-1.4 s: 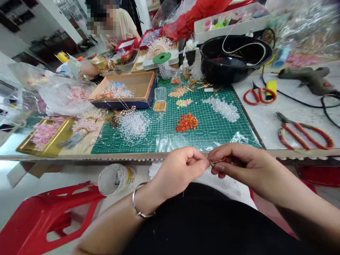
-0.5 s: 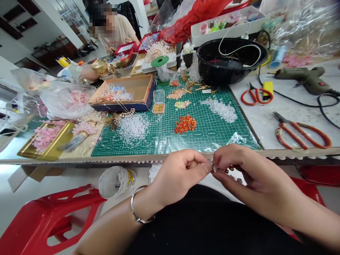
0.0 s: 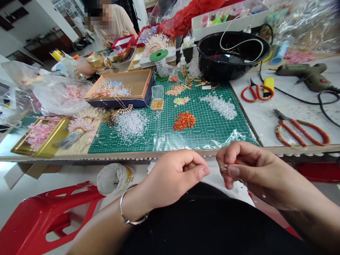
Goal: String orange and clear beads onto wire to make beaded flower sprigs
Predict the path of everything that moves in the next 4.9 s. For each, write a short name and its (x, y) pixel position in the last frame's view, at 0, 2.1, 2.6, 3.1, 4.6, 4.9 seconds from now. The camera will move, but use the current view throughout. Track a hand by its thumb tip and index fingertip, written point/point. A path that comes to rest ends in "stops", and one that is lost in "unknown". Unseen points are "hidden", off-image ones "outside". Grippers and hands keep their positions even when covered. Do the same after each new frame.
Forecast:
orange and clear beaded sprig: (229, 168) (227, 129) stops
thin beading wire: hidden hidden (246, 201) (217, 185) hidden hidden
left hand: (211, 169)/(205, 177) (169, 154)/(180, 150) (255, 219)/(245, 204) (183, 176)/(183, 183) (162, 104)/(159, 103) (159, 98)/(159, 103)

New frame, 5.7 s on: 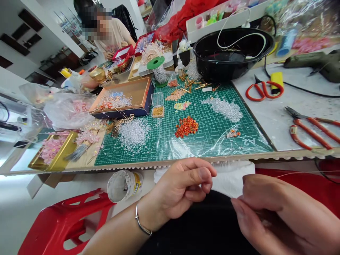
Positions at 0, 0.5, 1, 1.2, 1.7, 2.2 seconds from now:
thin beading wire: (239, 196) (225, 194) (221, 188) (228, 185) (238, 202) (184, 192)
left hand: (217, 173)/(212, 182) (218, 181)/(215, 185) (214, 184)/(219, 191) (193, 170)/(195, 164) (217, 196)/(223, 209) (173, 154)/(173, 165)
right hand: (234, 204)/(240, 216) (226, 198)/(233, 209) (230, 193)/(225, 201) (254, 199)/(249, 208) (256, 219)/(247, 220) outside/(233, 246)

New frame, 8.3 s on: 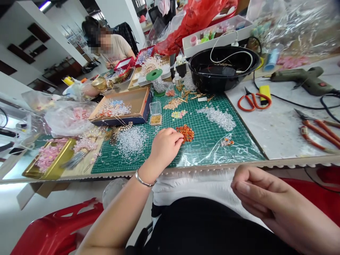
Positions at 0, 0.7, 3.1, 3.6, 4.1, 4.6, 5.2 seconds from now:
thin beading wire: (232, 184) (230, 179) hidden hidden hidden (237, 190) (258, 168)
left hand: (181, 139)/(184, 139) (204, 156)/(207, 160) (174, 178)/(173, 171) (212, 195)/(211, 205) (196, 197)/(200, 208) (233, 199)/(228, 205) (229, 133)/(229, 139)
right hand: (236, 180)/(242, 195) (236, 182)/(242, 198) (260, 214)/(262, 221) (265, 217)/(263, 226) (264, 216)/(266, 225) (236, 204)/(219, 185) (255, 163)/(265, 182)

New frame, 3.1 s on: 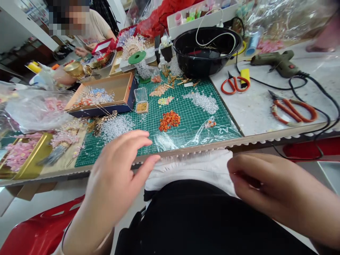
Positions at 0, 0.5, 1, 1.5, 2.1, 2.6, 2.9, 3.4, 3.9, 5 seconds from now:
thin beading wire: hidden hidden hidden (215, 161) (234, 141) (238, 137) (236, 145) (229, 166) (223, 168) (220, 155)
left hand: (157, 156)/(156, 149) (193, 168)/(192, 176) (178, 171)/(181, 180) (211, 169)/(208, 175) (211, 112)/(211, 118) (207, 103)/(207, 110) (222, 133)/(215, 134) (221, 158)/(211, 154) (221, 167)/(210, 158) (217, 152)/(213, 155)
right hand: (234, 178)/(234, 184) (237, 179)/(235, 187) (237, 180)/(238, 187) (214, 173)/(200, 159) (232, 137)/(240, 153) (241, 133)/(241, 147) (242, 145)/(243, 158) (233, 172)/(236, 181) (229, 176)/(231, 183) unknown

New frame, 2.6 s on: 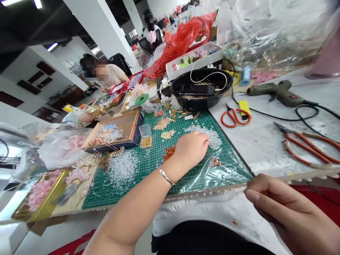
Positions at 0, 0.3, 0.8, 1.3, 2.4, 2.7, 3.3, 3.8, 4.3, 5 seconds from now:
thin beading wire: (244, 190) (240, 211) (235, 247) (227, 250) (222, 225) (228, 218) (231, 214) (224, 230) (223, 239) (221, 243)
left hand: (206, 142)/(207, 148) (220, 196)/(213, 194) (219, 241)/(209, 229) outside/(208, 235) (218, 221)/(214, 222) (194, 143)/(197, 146) (201, 141)/(201, 144) (217, 225)/(210, 219) (212, 237)/(204, 228) (217, 245)/(207, 230)
right hand: (246, 187)/(252, 204) (247, 214)/(252, 233) outside outside unknown

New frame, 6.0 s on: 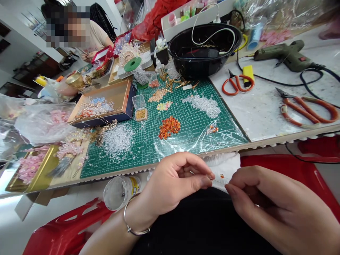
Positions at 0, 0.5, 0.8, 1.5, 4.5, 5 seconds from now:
thin beading wire: (222, 184) (217, 177) (219, 170) (237, 167) (220, 203) hidden
left hand: (222, 184)/(211, 176) (218, 177)/(206, 178) (192, 108)/(194, 112) (205, 111)/(204, 115) (224, 209)/(211, 194) (184, 198)/(178, 204)
right hand: (230, 183)/(235, 199) (220, 178)/(212, 178) (224, 170)/(228, 182) (241, 169)/(247, 182) (224, 207)/(225, 199) unknown

